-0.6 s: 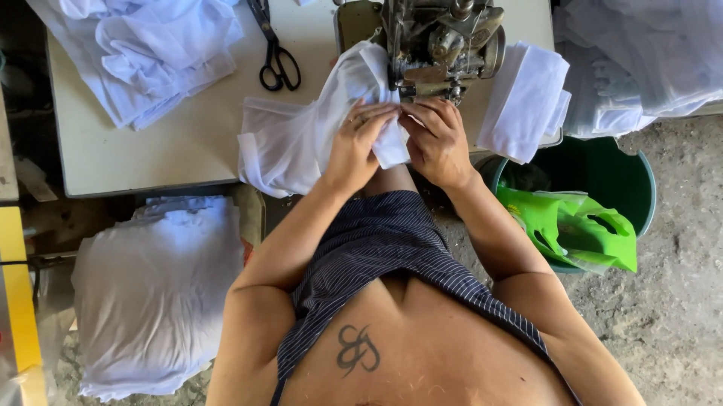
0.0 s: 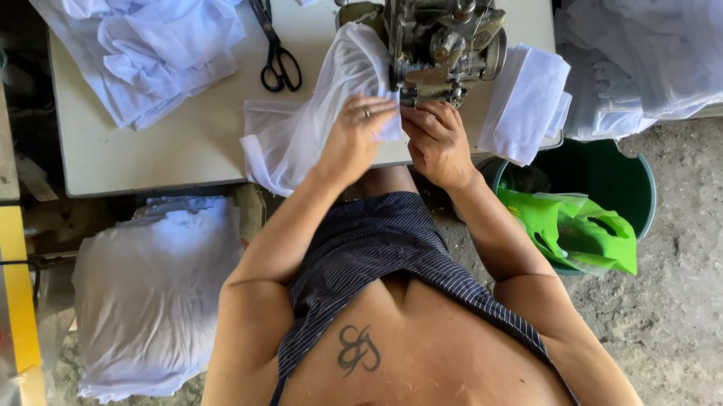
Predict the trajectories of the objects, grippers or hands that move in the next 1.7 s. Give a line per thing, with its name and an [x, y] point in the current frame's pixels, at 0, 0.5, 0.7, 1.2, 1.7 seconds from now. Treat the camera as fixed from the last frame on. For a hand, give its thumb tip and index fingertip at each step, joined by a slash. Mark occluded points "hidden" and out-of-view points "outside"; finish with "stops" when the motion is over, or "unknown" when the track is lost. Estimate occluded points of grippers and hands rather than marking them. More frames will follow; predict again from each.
white fabric garment piece: [320, 115] [318, 109] [315, 110] [308, 114] [289, 130]
left hand: [382, 119]/[400, 114] [395, 115]/[399, 112] [398, 110]/[396, 110] [384, 85]/[382, 90] [347, 82]/[350, 69]
right hand: [412, 127]/[401, 123] [408, 123]/[401, 122] [413, 121]/[398, 114] [422, 139]/[414, 139] [374, 175]/[370, 158]

